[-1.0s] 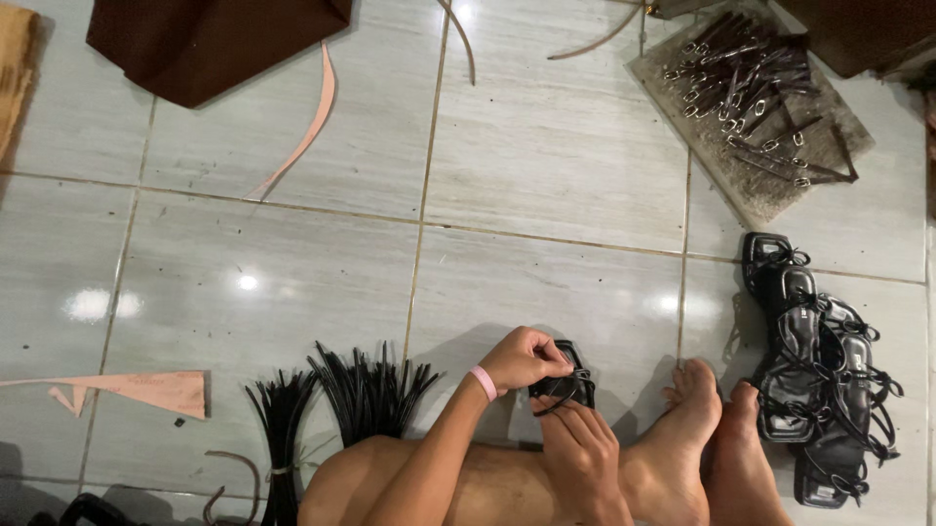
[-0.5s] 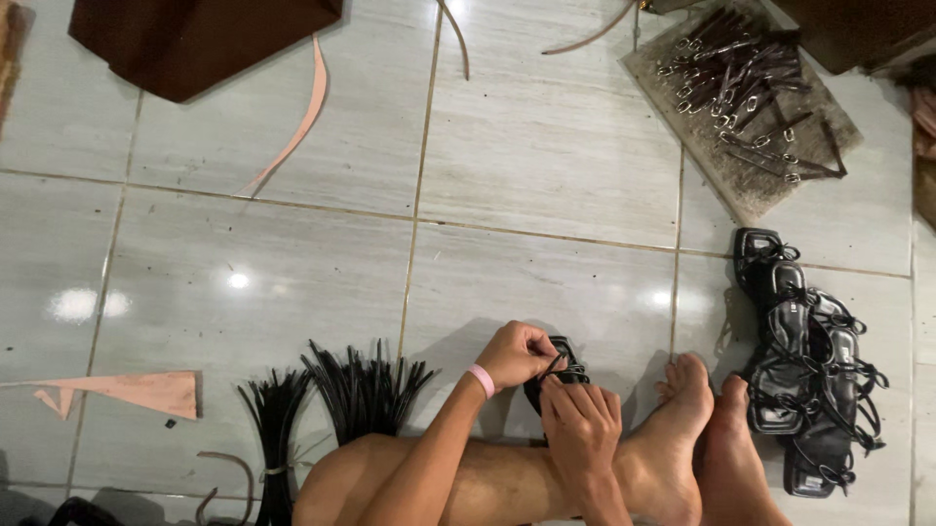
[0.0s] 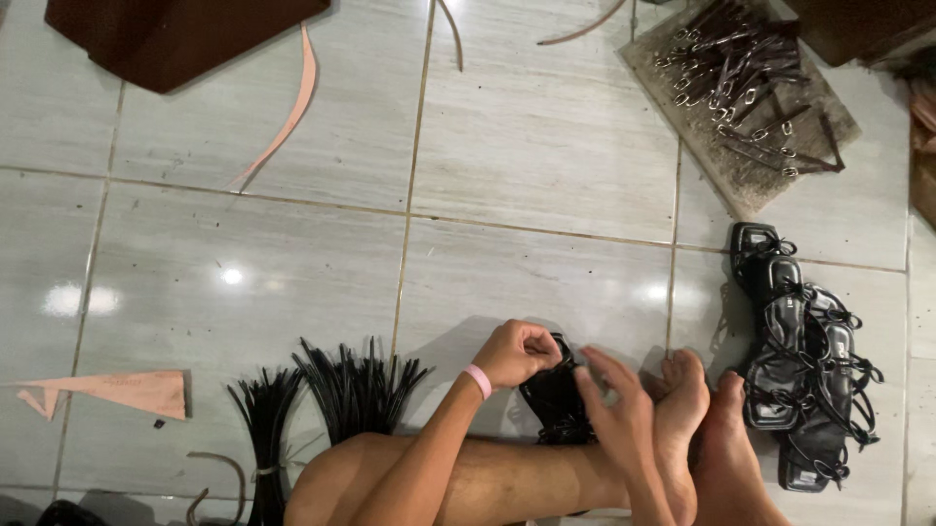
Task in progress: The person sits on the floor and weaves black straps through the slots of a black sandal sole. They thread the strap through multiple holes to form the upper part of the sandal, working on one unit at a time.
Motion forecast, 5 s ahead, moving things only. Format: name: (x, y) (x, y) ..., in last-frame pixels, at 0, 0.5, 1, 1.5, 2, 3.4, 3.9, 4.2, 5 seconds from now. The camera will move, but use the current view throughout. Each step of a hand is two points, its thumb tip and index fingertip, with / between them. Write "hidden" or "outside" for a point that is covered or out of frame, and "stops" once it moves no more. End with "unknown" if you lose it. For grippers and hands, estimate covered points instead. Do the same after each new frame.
thin black strap: (570, 365) (574, 376) (609, 408) (565, 370) (564, 368) (582, 386) (581, 387) (582, 392) (601, 387)
left hand: (554, 362)/(553, 361) (555, 364)/(556, 364) (558, 366)/(559, 367) (554, 363)/(555, 364) (550, 364)/(552, 361) (564, 366)/(555, 356) (565, 379)/(569, 368) stops
right hand: (580, 373)/(585, 356) (590, 386)/(595, 380) (714, 391)/(696, 367) (571, 389)/(572, 368) (573, 393)/(574, 363) (583, 399)/(586, 384) (579, 399)/(584, 392) (586, 401)/(590, 394) (632, 387)/(639, 378)

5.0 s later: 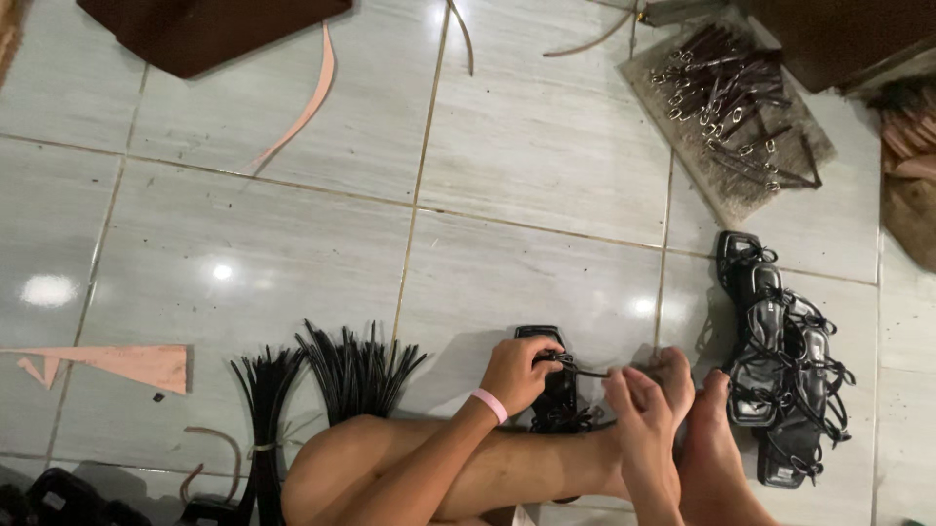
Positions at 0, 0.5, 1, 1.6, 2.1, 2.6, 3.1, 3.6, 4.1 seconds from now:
thin black strap: (589, 374) (576, 351) (577, 360) (574, 359) (563, 354) (552, 340) (533, 351) (545, 353) (537, 350)
left hand: (560, 362)/(559, 349) (550, 361)/(548, 346) (551, 361)/(547, 348) (551, 362)/(547, 347) (551, 362)/(548, 351) (538, 352)/(544, 336) (504, 365)/(509, 359) (529, 372)/(535, 369) (522, 360)/(527, 355)
right hand: (619, 374)/(625, 367) (604, 363)/(605, 352) (595, 371)/(588, 358) (596, 370)/(589, 355) (583, 368)/(568, 347) (556, 374)/(558, 334) (548, 358)/(548, 335) stops

